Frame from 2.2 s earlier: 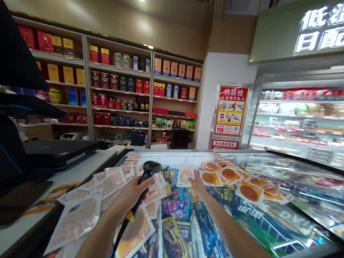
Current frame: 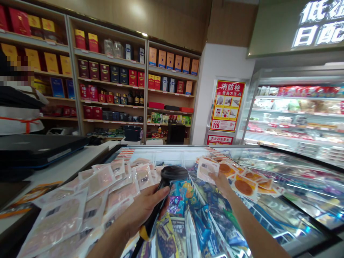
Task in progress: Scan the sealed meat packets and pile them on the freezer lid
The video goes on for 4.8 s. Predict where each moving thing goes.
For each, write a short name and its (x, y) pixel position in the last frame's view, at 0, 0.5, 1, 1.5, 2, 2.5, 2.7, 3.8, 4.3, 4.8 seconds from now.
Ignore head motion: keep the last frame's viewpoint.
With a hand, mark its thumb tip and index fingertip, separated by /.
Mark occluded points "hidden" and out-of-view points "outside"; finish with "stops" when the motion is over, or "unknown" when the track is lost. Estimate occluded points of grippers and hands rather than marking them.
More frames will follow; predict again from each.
black handheld barcode scanner: (168, 183) (165, 183) (130, 177) (110, 184) (153, 174) (165, 179) (168, 180) (168, 180) (166, 178) (137, 174)
sealed meat packet: (207, 170) (208, 170) (190, 176) (164, 185) (174, 184) stops
sealed meat packet: (208, 162) (208, 162) (208, 162) (208, 162) (208, 162) (207, 166) (207, 167) (205, 168) (205, 168) (181, 174)
left hand: (170, 186)/(168, 202) (169, 185)/(165, 200) (138, 177)/(133, 190) (120, 183)/(115, 196) (160, 175)/(155, 185) (171, 181)/(167, 191) (172, 183)/(168, 195) (172, 183)/(169, 196) (170, 179)/(168, 190) (145, 173)/(142, 182)

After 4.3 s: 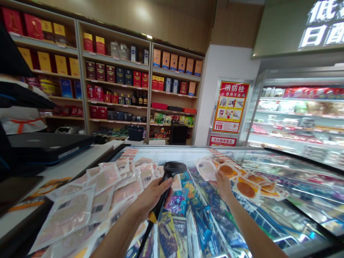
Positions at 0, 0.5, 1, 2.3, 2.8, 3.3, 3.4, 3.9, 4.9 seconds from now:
black handheld barcode scanner: (169, 177) (142, 172) (113, 181) hidden (174, 171) (170, 177) (167, 178) (156, 183) (157, 189)
sealed meat packet: (207, 169) (183, 174) (169, 181) (172, 183) stops
sealed meat packet: hidden hidden hidden hidden (226, 177) (226, 177) (227, 181) (219, 170) (196, 174)
sealed meat packet: (246, 189) (246, 189) (246, 189) (246, 189) (255, 200) (271, 220) stops
left hand: (173, 178)/(171, 189) (149, 172)/(146, 181) (123, 177)/(118, 189) unknown
right hand: (214, 172)/(212, 169) (192, 175)/(189, 173) (179, 183)/(178, 186) (203, 162)/(206, 158) unknown

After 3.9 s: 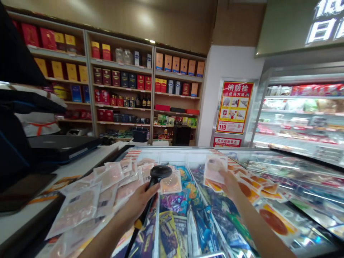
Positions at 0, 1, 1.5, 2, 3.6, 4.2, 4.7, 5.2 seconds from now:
black handheld barcode scanner: (156, 181) (156, 186) (155, 184) (157, 181) (129, 180) (149, 179) (159, 177) (155, 177)
sealed meat packet: (216, 169) (194, 173) (193, 175) hidden hidden (163, 190) stops
sealed meat packet: hidden hidden hidden hidden (228, 184) (228, 184) (224, 179) (209, 173)
left hand: (160, 184)/(157, 195) (159, 189)/(155, 201) (158, 185)/(156, 197) (162, 182)/(159, 192) (136, 180)/(132, 192) (155, 179)/(151, 191) (164, 177)/(161, 188) (159, 180)/(156, 189)
right hand: (219, 171)/(216, 168) (199, 174)/(197, 169) (198, 174)/(197, 170) unknown

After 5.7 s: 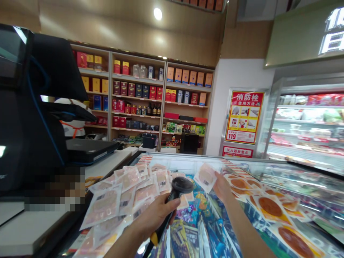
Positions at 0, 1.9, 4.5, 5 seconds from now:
black handheld barcode scanner: (177, 193) (157, 183) (181, 189) (173, 182)
left hand: (181, 199)/(175, 207) (161, 185)/(157, 195) (183, 190)/(181, 200) (176, 182)/(173, 192)

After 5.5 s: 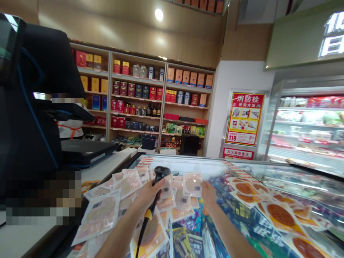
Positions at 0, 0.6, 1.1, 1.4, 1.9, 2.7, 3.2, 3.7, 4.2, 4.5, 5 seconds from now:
black handheld barcode scanner: (159, 180) (145, 172) (170, 181) (178, 187) (182, 191) (197, 195) (182, 189) (150, 189) (163, 191) (175, 189) (186, 188)
sealed meat packet: (192, 184) (180, 189) (187, 191) (187, 191) hidden hidden hidden hidden hidden hidden hidden
sealed meat packet: (247, 198) (247, 198) (247, 198) (246, 196) (246, 184) (225, 189) (224, 189) (191, 190) (182, 199) (185, 201) hidden
left hand: (165, 178)/(161, 188) (155, 172)/(148, 182) (176, 183)/(171, 194) (183, 190)/(180, 201) (187, 192)/(184, 205) (201, 199)/(198, 212) (188, 192)/(185, 202) (156, 190)/(151, 202) (169, 192)/(164, 204) (182, 189)/(178, 201) (192, 190)/(187, 201)
right hand: (202, 183)/(199, 182) (184, 184)/(184, 179) (235, 194)/(239, 187) (241, 201)/(239, 193) (251, 188)/(249, 189) (234, 183)/(230, 183) (234, 182)/(230, 181) (202, 180)/(197, 180) (192, 184)/(191, 183) (224, 188)/(223, 182) (251, 193)/(243, 188)

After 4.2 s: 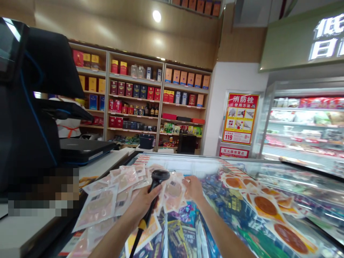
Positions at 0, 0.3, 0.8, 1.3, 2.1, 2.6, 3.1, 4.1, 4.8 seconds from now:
black handheld barcode scanner: (156, 183) (169, 181) (179, 181) (187, 183) (188, 185) (169, 176) (144, 180) (190, 184) (194, 189)
sealed meat packet: (234, 182) (234, 182) (233, 181) (227, 181) (218, 181) (209, 178) hidden hidden hidden
sealed meat packet: hidden hidden hidden hidden hidden hidden hidden (256, 197) (242, 180)
left hand: (162, 184)/(158, 195) (174, 181)/(170, 193) (184, 182)/(179, 193) (190, 185)/(188, 196) (190, 186)/(190, 196) (174, 177)/(171, 187) (150, 181)/(146, 191) (195, 186)/(190, 198) (199, 192)/(194, 201)
right hand: (186, 179)/(185, 178) (215, 182)/(215, 177) (241, 187)/(234, 182) unknown

